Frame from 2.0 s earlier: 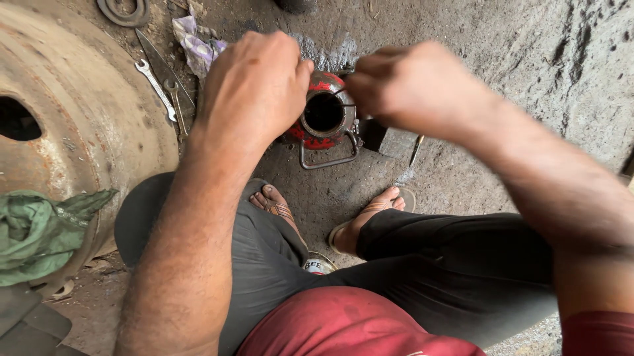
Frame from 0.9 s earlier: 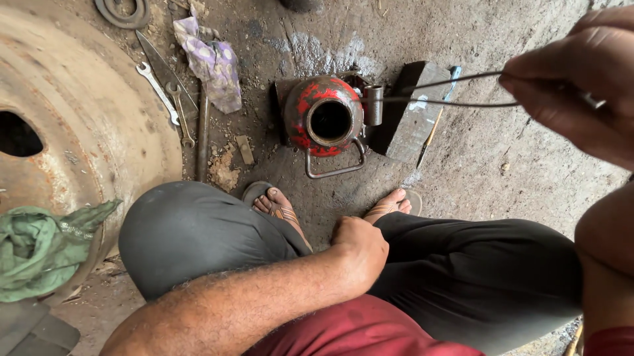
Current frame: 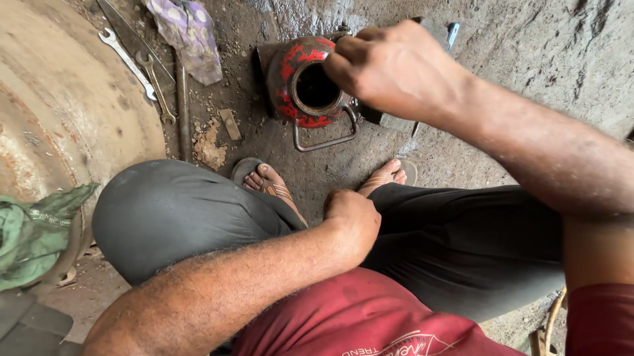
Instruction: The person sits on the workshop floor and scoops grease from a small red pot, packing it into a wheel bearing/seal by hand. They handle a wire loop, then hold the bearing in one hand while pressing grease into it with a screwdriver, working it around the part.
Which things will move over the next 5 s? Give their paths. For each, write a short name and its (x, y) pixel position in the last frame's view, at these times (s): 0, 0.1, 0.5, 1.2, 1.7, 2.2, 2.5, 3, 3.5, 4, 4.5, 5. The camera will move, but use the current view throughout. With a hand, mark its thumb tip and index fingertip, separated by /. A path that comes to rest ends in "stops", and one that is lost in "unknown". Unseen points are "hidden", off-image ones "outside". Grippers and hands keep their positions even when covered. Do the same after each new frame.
bent wire loop: (403, 49) (397, 50) (372, 53) (378, 72) (365, 70) hidden hidden hidden hidden hidden hidden hidden
right hand: (351, 69)/(349, 63) (344, 71)/(341, 63) (409, 60)/(417, 43) (420, 70)/(437, 49) (409, 70)/(426, 50) (337, 76)/(337, 70) (328, 72)/(322, 68) (324, 79)/(320, 74) (327, 80)/(323, 77) (325, 84)/(322, 80) (326, 81)/(323, 79) (327, 87)/(321, 83)

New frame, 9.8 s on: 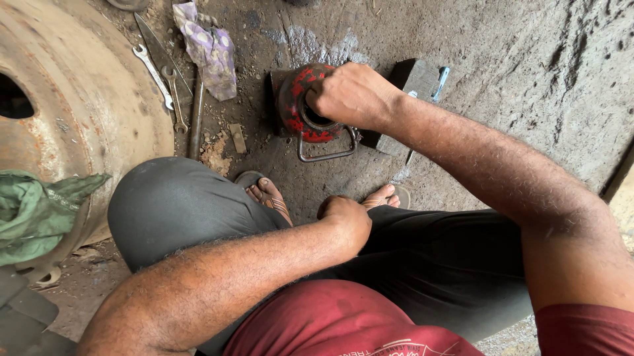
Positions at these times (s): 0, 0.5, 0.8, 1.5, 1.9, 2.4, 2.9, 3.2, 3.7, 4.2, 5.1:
bent wire loop: hidden (344, 105) (610, 94) (434, 106) (416, 107) (399, 152) stops
blue-handled screwdriver: (437, 91) (437, 91) (437, 91) (437, 91) (437, 91) (467, 104) (555, 112) (545, 164) outside outside outside
green rag: (39, 214) (39, 214) (39, 214) (39, 214) (39, 214) (39, 214) (39, 214) (39, 214) (39, 214) (39, 214) (353, 23)
left hand: (345, 241)/(345, 227) (354, 234)/(352, 221) (402, 201)/(414, 192) (409, 38)/(418, 46) (421, 59)/(425, 60) (415, 68)/(420, 65) (408, 67)/(426, 67) (497, 97)/(512, 105) (386, 206)/(408, 196) (60, 209)/outside (344, 61)/(314, 39)
right hand: (330, 100)/(324, 96) (378, 112)/(365, 97) outside/(633, 101) (442, 123)/(438, 122) (421, 124)/(417, 128) (420, 112)/(424, 119) (521, 97)/(517, 112) outside (398, 243)/(374, 232) (416, 255)/(386, 218) (418, 291)/(406, 252)

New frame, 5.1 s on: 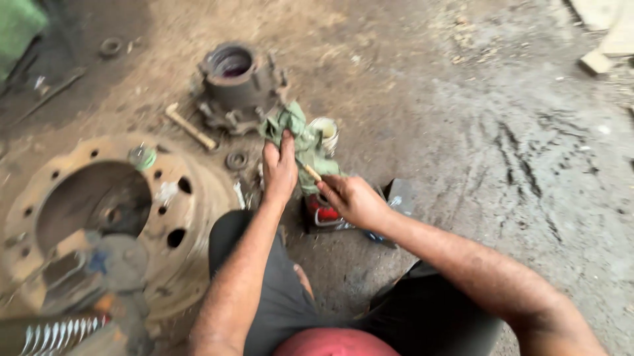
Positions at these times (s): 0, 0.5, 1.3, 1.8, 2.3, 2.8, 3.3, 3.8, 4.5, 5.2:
blue-handled screwdriver: (325, 186) (343, 177) (387, 161) (362, 157) (401, 151) (387, 154) (348, 184) (349, 187) (348, 185) (354, 198)
green rag: (297, 136) (307, 151) (366, 157) (355, 150) (377, 171) (370, 164) (265, 172) (137, 277) (158, 248) (158, 248)
round metal part with green seal: (143, 156) (143, 156) (143, 156) (143, 156) (143, 156) (143, 156) (143, 156) (143, 156) (143, 156) (100, 193)
left hand: (288, 136)/(290, 143) (292, 150)/(308, 152) (368, 179)/(363, 183) (350, 147)/(366, 154) (370, 151)/(382, 143) (356, 158)/(368, 162) (250, 177)/(257, 156) (132, 274)/(125, 273) (117, 270)/(114, 271) (129, 204)/(105, 214)
right hand: (318, 189)/(320, 189) (346, 184)/(352, 182) (378, 157)/(374, 149) (368, 168)/(373, 164) (388, 139)/(386, 149) (376, 151)/(379, 162) (323, 187)/(316, 181) (328, 187)/(329, 190) (326, 188)/(329, 191) (330, 193)/(330, 193)

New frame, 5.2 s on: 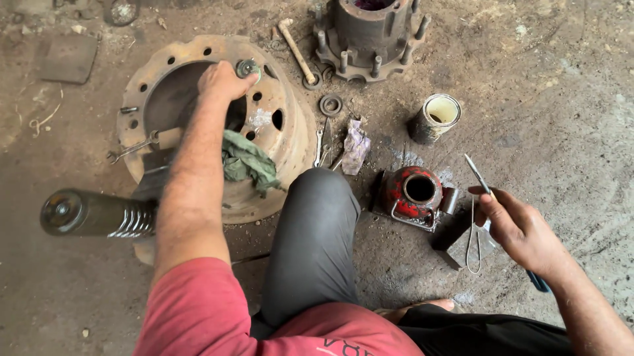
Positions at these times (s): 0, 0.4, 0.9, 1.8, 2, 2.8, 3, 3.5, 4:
blue-handled screwdriver: (505, 222) (530, 209) (549, 189) (557, 178) (568, 170) (458, 231) (445, 226) stops
round metal part with green seal: (248, 70) (263, 54) (317, 83) (476, 169) (478, 170) (448, 120) (444, 118) (440, 117) (438, 115)
left hand: (253, 82)/(230, 80) (282, 65)/(254, 57) (362, 53)/(344, 36) (517, 130)/(519, 183) (513, 138)/(515, 185) (460, 97)/(480, 121) (457, 99)/(475, 118) (452, 98)/(473, 112) (450, 96)/(472, 110)
right hand: (481, 201)/(474, 195) (519, 191)/(510, 191) (547, 167)/(518, 169) (514, 183)/(515, 165) (528, 175)/(535, 159) (448, 177)/(468, 144) (443, 171)/(457, 141) (442, 171)/(453, 141) (442, 165)/(451, 138)

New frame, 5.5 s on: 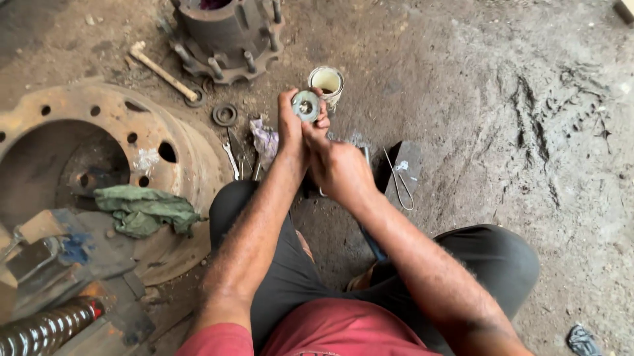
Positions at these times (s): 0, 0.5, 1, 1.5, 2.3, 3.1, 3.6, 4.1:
blue-handled screwdriver: (344, 193) (344, 190) (342, 189) (343, 193) (343, 192) (342, 176) (341, 184) (339, 192)

